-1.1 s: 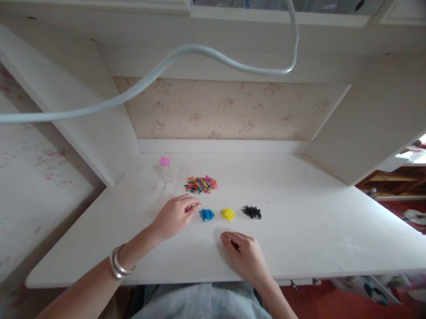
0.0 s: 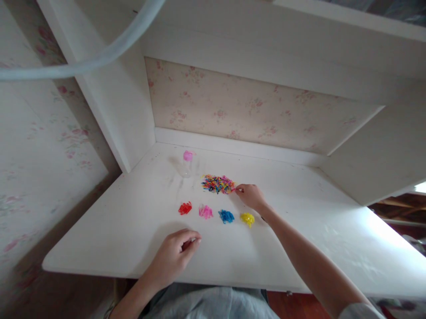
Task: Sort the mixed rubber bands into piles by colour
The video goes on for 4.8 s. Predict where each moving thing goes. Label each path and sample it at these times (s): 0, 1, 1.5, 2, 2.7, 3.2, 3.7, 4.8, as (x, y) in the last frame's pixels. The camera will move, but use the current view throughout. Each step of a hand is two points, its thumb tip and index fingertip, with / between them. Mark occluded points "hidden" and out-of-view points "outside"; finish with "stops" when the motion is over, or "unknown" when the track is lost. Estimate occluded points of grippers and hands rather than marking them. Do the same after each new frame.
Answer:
pink rubber band: (234, 190) (239, 187) (233, 186) (203, 208) (205, 207) hidden hidden hidden
left hand: (199, 240)/(203, 242) (198, 240)/(202, 243) (198, 240)/(202, 243) (197, 240)/(202, 243) (198, 240)/(201, 244) (199, 240)/(202, 244) (199, 239)/(203, 241) (207, 185)/(206, 187)
right hand: (238, 190)/(235, 190) (243, 188)/(240, 190) (236, 188)/(233, 192) (208, 206)/(204, 212) (211, 205)/(207, 210) (213, 202)/(203, 203) (210, 204)/(199, 207) (248, 246)/(236, 245)

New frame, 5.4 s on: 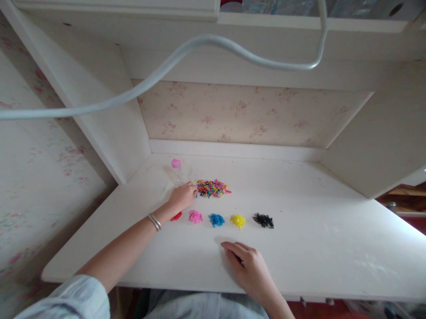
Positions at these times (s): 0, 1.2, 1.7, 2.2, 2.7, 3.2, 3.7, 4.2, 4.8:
red rubber band: (228, 191) (228, 191) (229, 193) (226, 189) (177, 210) hidden hidden hidden hidden
left hand: (197, 191)/(197, 194) (164, 216)/(167, 216) (155, 231)/(157, 230) (155, 231)/(158, 231) (154, 231)/(159, 230) (155, 232)/(159, 231) (185, 221)/(190, 220) (220, 194)/(220, 196) (221, 193)/(222, 195)
right hand: (230, 248)/(220, 248) (232, 233)/(226, 232) (232, 193)/(230, 192) (229, 190)/(227, 190) (181, 208)/(181, 211) (184, 208)/(185, 212) (233, 241)/(228, 244) (242, 245)/(236, 245) (243, 246)/(236, 247)

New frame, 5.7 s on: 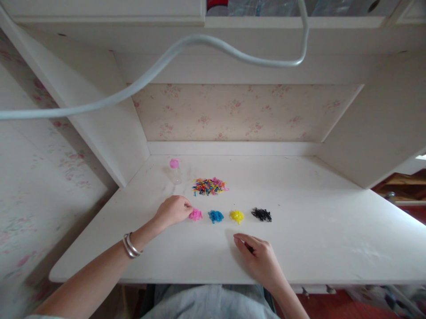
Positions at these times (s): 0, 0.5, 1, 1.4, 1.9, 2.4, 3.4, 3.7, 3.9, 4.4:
blue rubber band: (195, 194) (195, 194) (195, 194) (195, 194) (195, 194) (193, 194) (214, 213) hidden hidden hidden
left hand: (191, 208)/(191, 210) (191, 210)/(184, 217) unknown
right hand: (238, 239)/(232, 240) (239, 239)/(232, 241) (235, 237)/(231, 240) (203, 202)/(203, 204) (193, 194)/(197, 196) (196, 193)/(192, 194) (216, 209)/(214, 216) (218, 210)/(217, 216) (221, 210)/(216, 215) (240, 235)/(235, 236)

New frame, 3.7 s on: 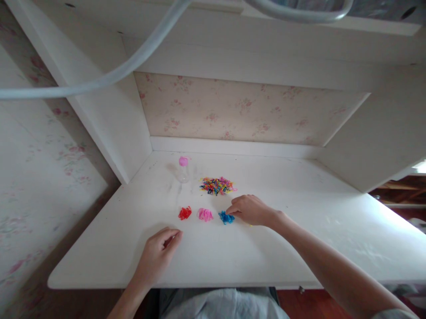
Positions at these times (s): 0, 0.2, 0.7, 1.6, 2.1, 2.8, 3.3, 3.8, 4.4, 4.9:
red rubber band: hidden hidden hidden hidden hidden (221, 188) (221, 188) (190, 193) (189, 212) hidden
left hand: (182, 234)/(182, 242) (182, 234)/(183, 241) (207, 211)/(208, 215) (224, 190)/(222, 193) (222, 190)/(221, 192) (224, 188)/(221, 192) (224, 187)/(221, 189) (191, 194)/(190, 197) (187, 211)/(186, 217) (186, 229)/(187, 231)
right hand: (233, 211)/(232, 218) (238, 212)/(231, 217) (257, 238)/(250, 239) (260, 238)/(250, 239) (261, 238)/(250, 239) (261, 238)/(250, 239) (261, 239)/(250, 239) (259, 239)/(249, 239) (256, 238)/(247, 239) (254, 238)/(247, 239)

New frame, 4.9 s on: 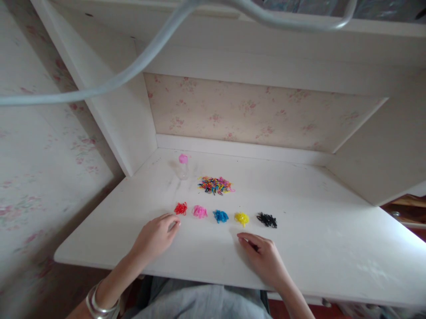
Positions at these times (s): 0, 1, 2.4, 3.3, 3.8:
left hand: (178, 223)/(179, 225) (176, 234)/(179, 236) (191, 224)/(191, 225) (214, 191)/(212, 193) (216, 187)/(214, 189)
right hand: (244, 238)/(237, 239) (224, 193)/(223, 195) (283, 229)/(280, 229) (283, 233)/(279, 233) (283, 233)/(278, 233)

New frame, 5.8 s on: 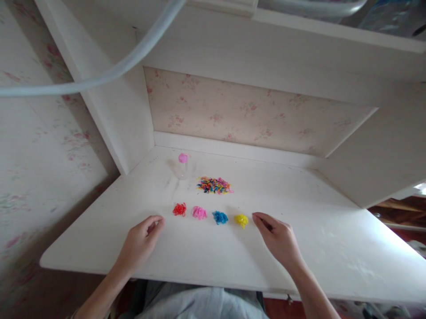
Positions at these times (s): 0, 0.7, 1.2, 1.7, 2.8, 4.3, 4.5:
pink rubber band: hidden hidden hidden hidden hidden (214, 190) (196, 191)
left hand: (163, 221)/(163, 223) (163, 224)/(164, 225) (164, 225)/(165, 225) (164, 225)/(166, 225) (166, 226)/(168, 227) (215, 192)/(213, 194) (195, 193)/(194, 194)
right hand: (256, 218)/(252, 218) (220, 192)/(223, 196) (224, 191)/(225, 195) (223, 196)/(224, 202) (213, 216)/(213, 218) (248, 240)/(241, 242) (247, 240)/(240, 241)

